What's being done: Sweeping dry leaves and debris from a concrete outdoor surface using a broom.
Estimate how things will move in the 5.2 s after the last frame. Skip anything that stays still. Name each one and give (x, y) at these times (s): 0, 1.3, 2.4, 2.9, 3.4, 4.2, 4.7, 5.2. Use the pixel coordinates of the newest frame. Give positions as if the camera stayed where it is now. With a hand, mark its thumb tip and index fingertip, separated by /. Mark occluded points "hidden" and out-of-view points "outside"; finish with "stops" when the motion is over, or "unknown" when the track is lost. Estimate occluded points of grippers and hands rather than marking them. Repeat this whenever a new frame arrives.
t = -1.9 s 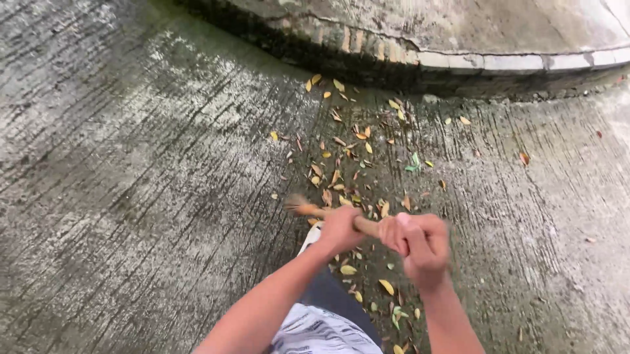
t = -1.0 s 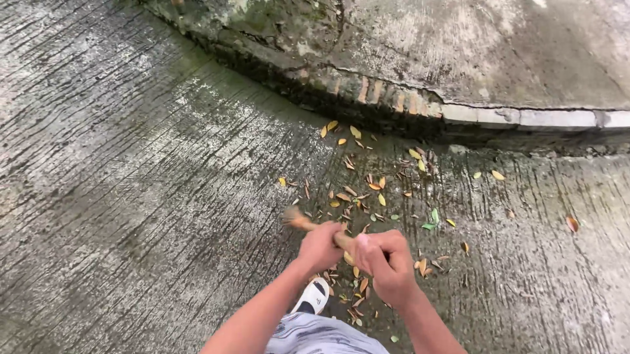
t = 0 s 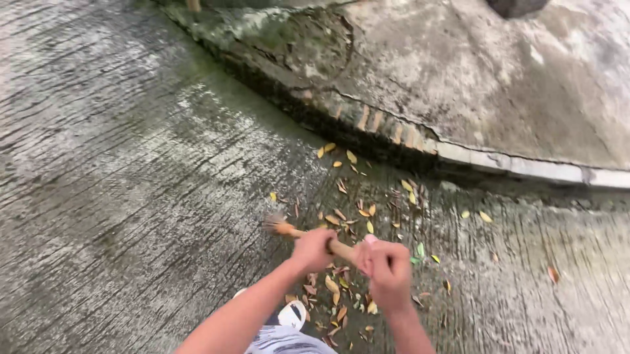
stick broom with wooden handle: (320, 243) (293, 161) (353, 188) (318, 181) (352, 172) (437, 172) (358, 107) (453, 99)
left hand: (335, 255)/(332, 245) (309, 194)/(308, 188) (372, 225)/(370, 217) (337, 222)/(337, 215) (365, 209)/(367, 205) (445, 206)/(445, 206) (359, 142)/(360, 136) (454, 137)/(450, 135)
right hand: (371, 241)/(376, 272) (324, 155)/(319, 177) (353, 164)/(351, 185) (363, 160)/(356, 184) (379, 130)/(374, 157) (441, 128)/(440, 147) (403, 104)/(398, 119) (482, 62)/(476, 76)

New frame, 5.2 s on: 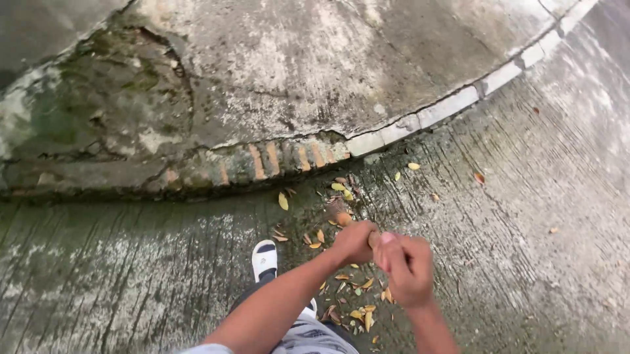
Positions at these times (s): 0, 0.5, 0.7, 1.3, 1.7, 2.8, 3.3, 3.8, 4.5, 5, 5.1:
stick broom with wooden handle: (362, 233) (296, 215) (334, 212) (318, 240) (460, 257) (453, 288) outside (318, 343) (337, 335) (468, 271) (477, 270)
left hand: (380, 246)/(374, 238) (314, 228)/(313, 218) (352, 228)/(351, 223) (324, 250)/(323, 244) (445, 258)/(441, 251) (433, 270)/(433, 262) (445, 336)/(446, 323) (328, 327)/(325, 317) (343, 330)/(337, 318) (455, 277)/(451, 268) (455, 276)/(451, 270)
right hand: (388, 239)/(392, 269) (342, 207)/(342, 237) (383, 209)/(382, 240) (394, 231)/(395, 259) (533, 273)/(530, 302) outside outside outside outside (565, 293)/(560, 315) (593, 288)/(585, 312)

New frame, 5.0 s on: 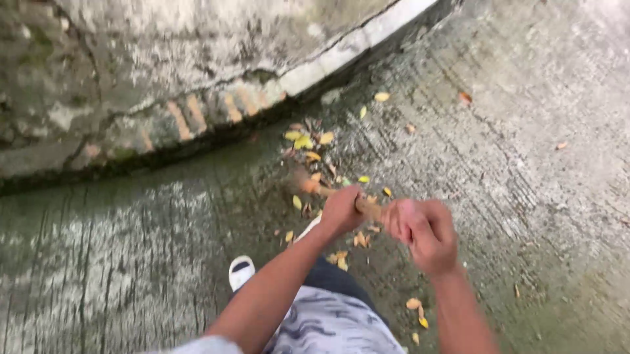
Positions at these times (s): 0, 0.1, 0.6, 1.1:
stick broom with wooden handle: (345, 201) (346, 197) (370, 171) (332, 173)
left hand: (363, 209)/(357, 200) (358, 208)/(352, 202) (374, 181)/(372, 173) (343, 184)/(336, 174)
right hand: (403, 209)/(403, 238) (427, 198)/(424, 230) (425, 172)/(423, 199) (426, 152)/(421, 171)

